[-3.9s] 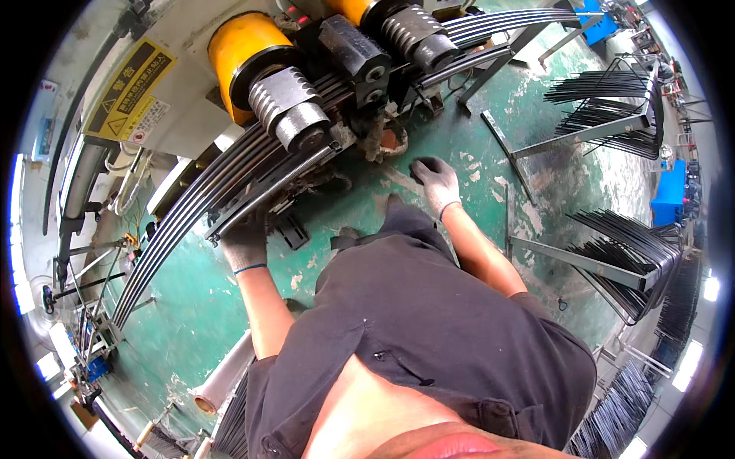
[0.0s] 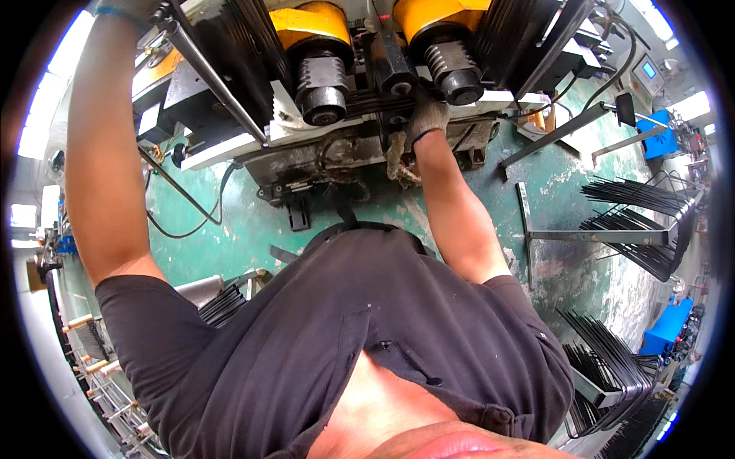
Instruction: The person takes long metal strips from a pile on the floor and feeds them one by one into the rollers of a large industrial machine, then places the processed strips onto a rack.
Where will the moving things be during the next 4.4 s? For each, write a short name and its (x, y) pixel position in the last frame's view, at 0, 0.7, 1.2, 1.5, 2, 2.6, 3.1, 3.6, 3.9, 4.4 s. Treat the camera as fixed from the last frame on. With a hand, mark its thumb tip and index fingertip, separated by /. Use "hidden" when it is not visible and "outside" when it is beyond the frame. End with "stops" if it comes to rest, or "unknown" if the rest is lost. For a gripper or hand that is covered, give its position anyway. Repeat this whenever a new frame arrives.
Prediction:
bundle of black metal rods: (370, 101) (370, 105) (365, 104) (428, 162) (617, 265) (680, 231) hidden hidden hidden hidden
left hand: outside outside outside (78, 175)/(80, 132) (485, 260)/(494, 249) (582, 244)/(578, 236) (539, 266)/(534, 260) (307, 419)/(302, 418) (240, 445)/(240, 446) (237, 433)/(234, 444)
right hand: (417, 85)/(417, 77) (403, 85)/(404, 82) (398, 85)/(403, 81) (448, 143)/(448, 135) (637, 243)/(638, 241) (677, 229)/(677, 228) (641, 229)/(643, 228) (461, 262)/(460, 248) (347, 296)/(339, 276) (239, 321)/(220, 299)

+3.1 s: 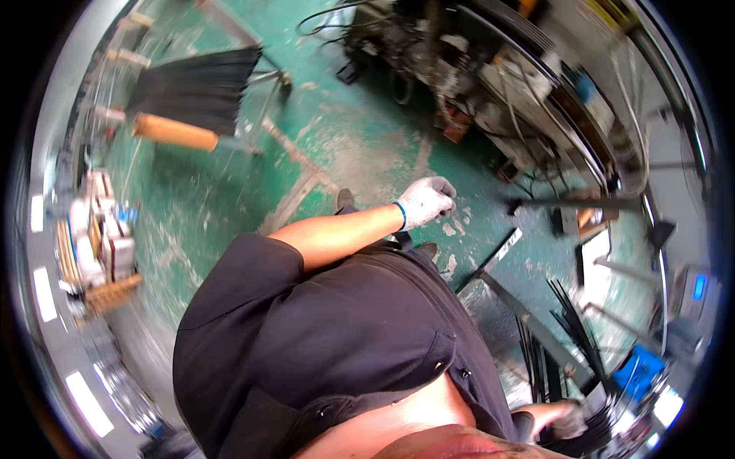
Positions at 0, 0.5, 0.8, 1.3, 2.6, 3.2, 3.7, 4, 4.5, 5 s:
bundle of black metal rods: hidden hidden hidden hidden (195, 78) (216, 86) (263, 19) outside outside outside
left hand: (451, 202)/(454, 198) (188, 124)/(188, 121) (140, 117)/(139, 121) (149, 117)/(139, 121) (163, 104)/(158, 102) (213, 79)/(214, 78) outside outside outside outside
right hand: (574, 363)/(575, 367) (401, 156)/(413, 150) (308, 93)/(319, 79) (238, 75)/(245, 54) (229, 81)/(245, 78) (316, 114)/(317, 109) (416, 77)/(420, 79) (432, 44)/(434, 40) (427, 11)/(431, 7) outside/(443, 1)

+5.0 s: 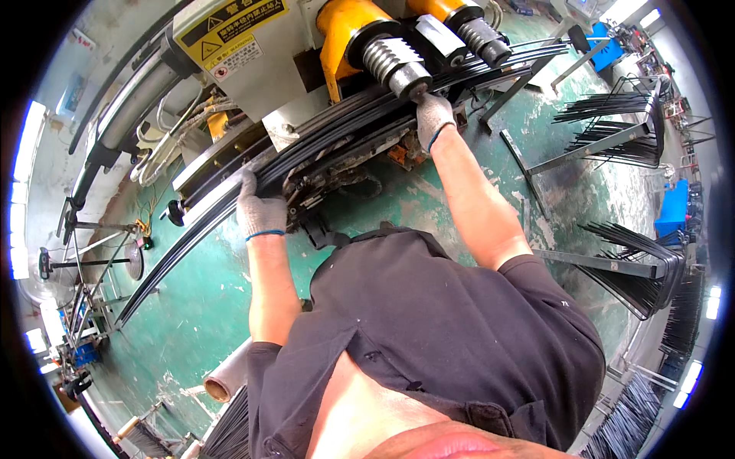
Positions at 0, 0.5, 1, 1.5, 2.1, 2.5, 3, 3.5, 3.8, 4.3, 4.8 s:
bundle of black metal rods: (350, 117) (354, 113) (354, 125) (347, 122) (340, 123) (319, 135) (351, 120) (379, 137) stops
left hand: (240, 172)/(254, 162) (216, 192)/(221, 180) (201, 199)/(208, 184) (220, 182)/(230, 167) (242, 171)/(251, 157) (148, 279)/(152, 261) (136, 288)/(143, 272) (176, 293)/(183, 280) (308, 214)/(301, 201) (321, 192)/(316, 180) (281, 184)/(284, 167)
right hand: (413, 94)/(414, 91) (416, 95)/(409, 93) (448, 111)/(439, 115) (446, 119)/(439, 122) (434, 132)/(431, 132) (456, 183)/(453, 185) (467, 218)/(465, 225) (459, 187)/(458, 193) (460, 158)/(462, 163) (468, 179)/(468, 185) (461, 106)/(458, 102)

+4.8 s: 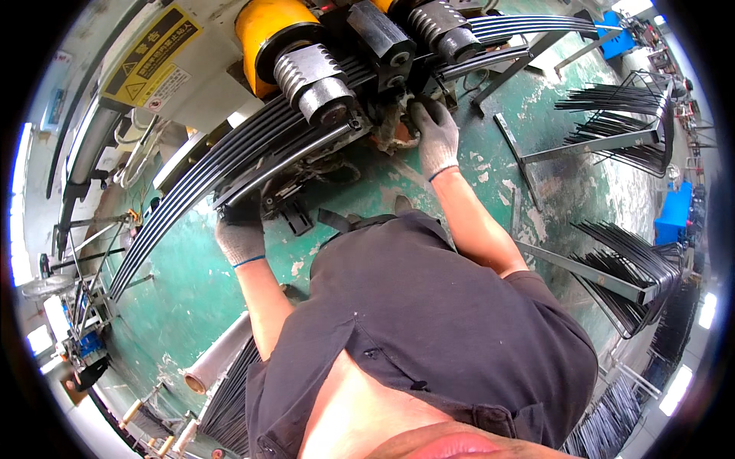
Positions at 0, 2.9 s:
right hand: (417, 107)/(416, 100) (398, 33)/(398, 25)

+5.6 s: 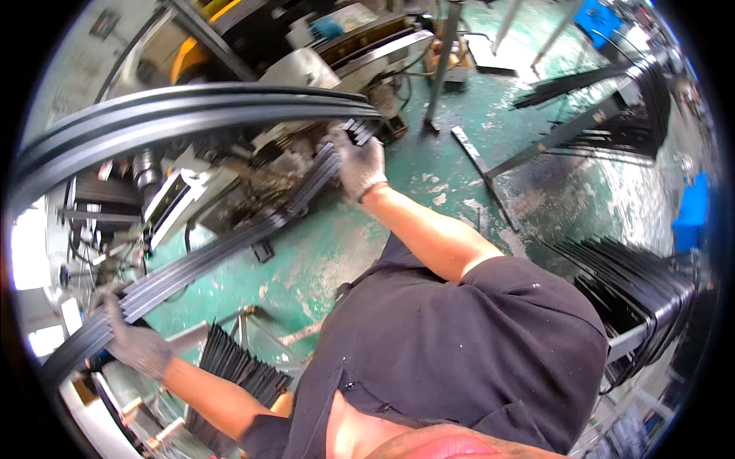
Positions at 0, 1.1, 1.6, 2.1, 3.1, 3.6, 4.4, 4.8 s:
bundle of black metal rods: (316, 178) (641, 94) hidden hidden hidden hidden hidden hidden
bundle of black metal rods: hidden hidden hidden hidden (227, 383) (214, 390) (229, 368) (192, 320)
left hand: (107, 295)/(110, 285) (450, 195)/(446, 191) (283, 375)/(278, 373) outside outside (225, 408)/(224, 409) (217, 368)/(217, 367) (154, 348)/(153, 342)
right hand: (338, 129)/(334, 134) (631, 90)/(634, 88) (434, 206)/(440, 194) (260, 315)/(252, 305) (241, 359)/(241, 352) (226, 367)/(230, 355) (309, 284)/(303, 281) (306, 218)/(301, 209)

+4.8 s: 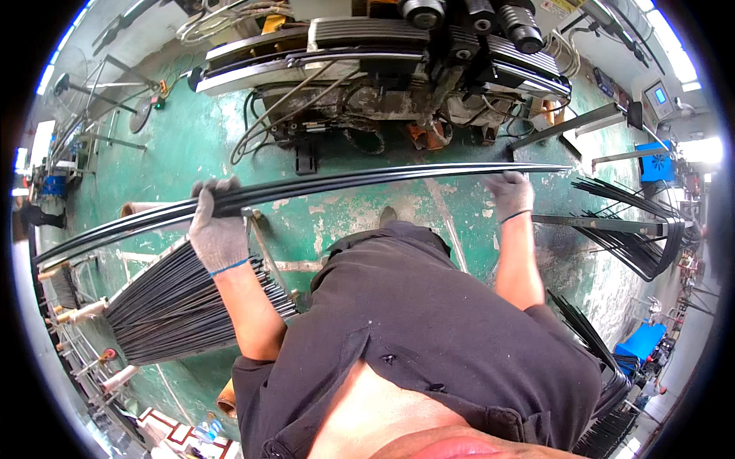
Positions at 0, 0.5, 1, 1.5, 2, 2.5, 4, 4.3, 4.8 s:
bundle of black metal rods: (310, 185) (370, 95) (370, 42) (374, 40) (371, 45) (368, 46) (304, 48) (336, 63) (396, 100)
left hand: (203, 193)/(203, 183) (184, 102)/(189, 90) (252, 44)/(269, 40) (216, 52)/(225, 45) (220, 50)/(233, 41) (259, 42)/(273, 39) (129, 104)/(141, 94) (137, 113)/(146, 101) (173, 120)/(186, 114)
right hand: (501, 168)/(497, 158) (514, 109)/(507, 108) (447, 51)/(445, 48) (441, 52)/(439, 51) (443, 54)/(439, 54) (458, 80)/(449, 86) (429, 167)/(435, 169) (416, 156)/(418, 159) (437, 161)/(436, 167)

